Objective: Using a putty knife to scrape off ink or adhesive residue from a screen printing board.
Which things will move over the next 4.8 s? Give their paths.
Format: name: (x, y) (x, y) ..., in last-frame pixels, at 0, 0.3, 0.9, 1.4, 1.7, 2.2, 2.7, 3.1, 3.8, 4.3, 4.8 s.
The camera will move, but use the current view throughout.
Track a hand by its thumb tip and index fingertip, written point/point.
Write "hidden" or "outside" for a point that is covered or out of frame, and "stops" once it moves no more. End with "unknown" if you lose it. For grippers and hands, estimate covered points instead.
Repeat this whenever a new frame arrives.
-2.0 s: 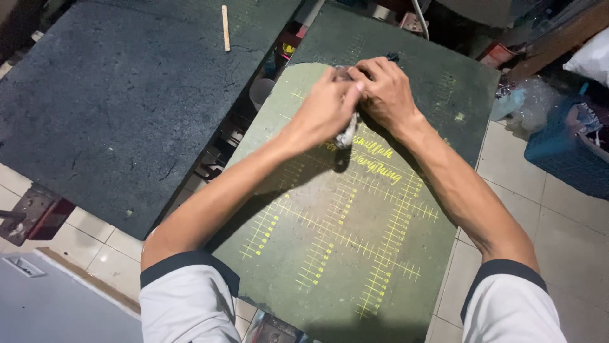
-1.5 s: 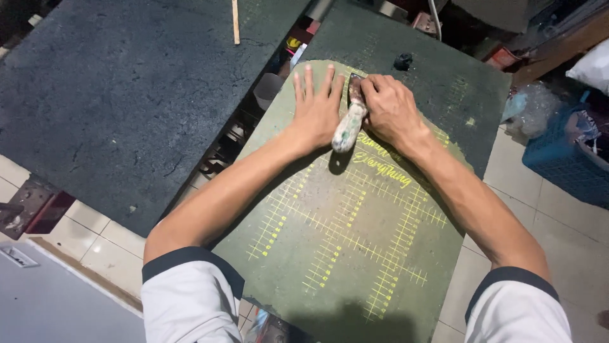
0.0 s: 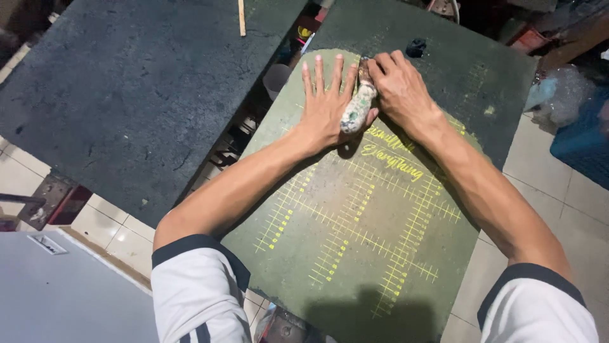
left hand: (377, 111)/(353, 63) (378, 113)/(355, 65) (380, 116)/(361, 67) (378, 114)/(361, 67) (378, 115)/(363, 67) (379, 117)/(358, 69) (380, 116)/(360, 69) (379, 118)/(368, 71) (376, 114)/(359, 69) stops
right hand: (380, 76)/(374, 63) (383, 75)/(373, 62) (383, 74)/(373, 60) (383, 72)/(373, 59) (383, 75)/(372, 61) (385, 83)/(372, 67) (389, 69)/(374, 58) (377, 71)/(371, 57) (395, 81)/(372, 64) (377, 79)/(370, 64) (365, 74)/(367, 65)

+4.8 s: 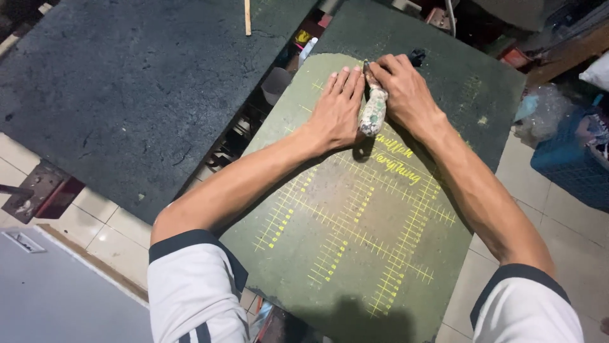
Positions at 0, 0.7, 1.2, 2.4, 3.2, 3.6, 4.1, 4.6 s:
putty knife with paint-stained white handle: (377, 96) (386, 98) (389, 95) (391, 92) (382, 85) (387, 88) (390, 89) (386, 84)
left hand: (380, 127)/(361, 74) (378, 119)/(361, 74) (379, 120)/(362, 73) (380, 118)/(363, 73) (378, 121)/(363, 80) (378, 109)/(365, 81) (379, 112)/(362, 78) (378, 116)/(364, 78)
right hand: (369, 79)/(371, 71) (374, 84)/(369, 64) (375, 81)/(368, 66) (378, 79)/(368, 64) (367, 103)/(372, 62) (376, 75)/(372, 61) (372, 78)/(368, 66) (369, 74)/(365, 65)

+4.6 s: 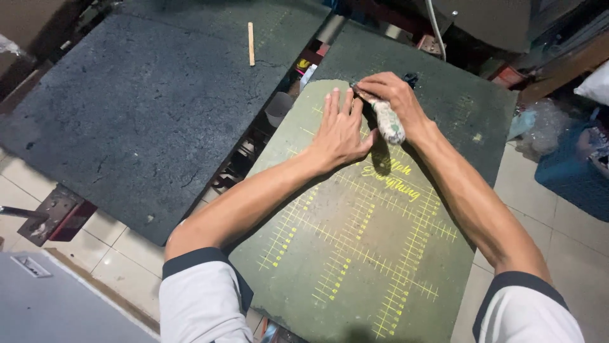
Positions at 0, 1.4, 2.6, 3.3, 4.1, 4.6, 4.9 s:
putty knife with paint-stained white handle: (381, 107) (374, 105) (376, 105) (372, 105) (373, 106) (373, 106) (365, 102)
right hand: (364, 97)/(360, 90) (367, 93)/(358, 82) (358, 98)/(353, 84) (364, 97)/(353, 83) (359, 97)/(352, 85) (354, 98)/(350, 87) (357, 92)/(349, 77)

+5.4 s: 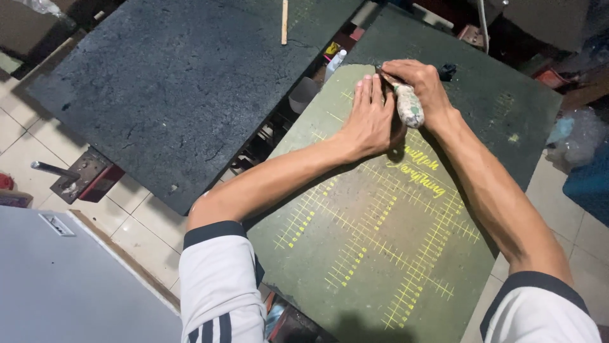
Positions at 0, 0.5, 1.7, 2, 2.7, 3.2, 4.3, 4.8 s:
putty knife with paint-stained white handle: (402, 91) (401, 92) (466, 68) (437, 55) (398, 96) (401, 91) stops
left hand: (404, 120)/(390, 86) (403, 123)/(389, 88) (406, 120)/(389, 83) (405, 122)/(387, 86) (405, 124)/(375, 81) stops
right hand: (389, 84)/(382, 68) (388, 82)/(384, 68) (423, 36)/(419, 35) (408, 24)/(406, 26) (389, 79)/(381, 70) (389, 78)/(381, 67) (383, 79)/(379, 70) (380, 78)/(373, 68)

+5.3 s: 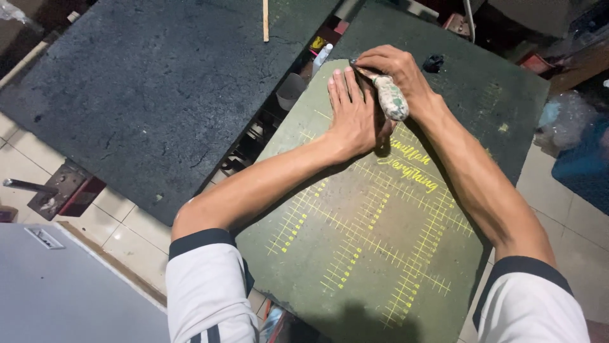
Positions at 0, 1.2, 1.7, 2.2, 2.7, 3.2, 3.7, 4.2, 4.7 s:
putty knife with paint-stained white handle: (383, 84) (433, 54) (475, 39) (436, 55) (449, 71) (427, 77) (392, 78) (367, 88) (377, 94)
left hand: (395, 117)/(363, 77) (367, 58)/(366, 59) (357, 50)/(363, 48) (359, 69)/(374, 41) (364, 67)/(364, 41) (396, 125)/(376, 78) (399, 130)/(365, 76) (375, 117)/(364, 78) (331, 57)/(317, 64)
right hand: (365, 72)/(356, 63) (385, 57)/(402, 85) (437, 25)/(425, 26) (378, 77)/(397, 41) (412, 37)/(420, 41) (407, 55)/(402, 44) (375, 57)/(364, 35) (361, 72)/(348, 54) (366, 74)/(362, 56)

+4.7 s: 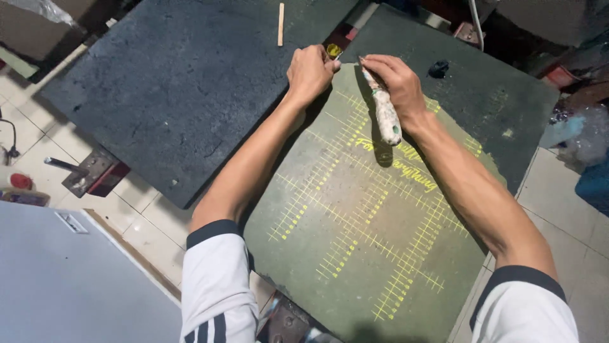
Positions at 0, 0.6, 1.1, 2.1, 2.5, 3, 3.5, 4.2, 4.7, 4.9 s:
putty knife with paint-stained white handle: (380, 96) (380, 97) (380, 98) (380, 99) (380, 99) (380, 100) (380, 100) (373, 107) (368, 110) (368, 110)
left hand: (338, 62)/(325, 68) (333, 59)/(327, 64) (332, 56)/(326, 63) (328, 47)/(323, 65) (340, 57)/(332, 63) (340, 56)/(328, 60) (328, 45)/(327, 51) (340, 46)/(333, 53) (367, 52)/(358, 63) (374, 58)/(371, 70)
right hand: (370, 77)/(365, 60) (367, 82)/(364, 62) (369, 81)/(364, 64) (369, 83)/(364, 65) (368, 83)/(363, 64) (366, 83)/(362, 65) (368, 84)/(362, 65) (365, 88)/(359, 77) (374, 85)/(367, 61) (362, 77)/(373, 68)

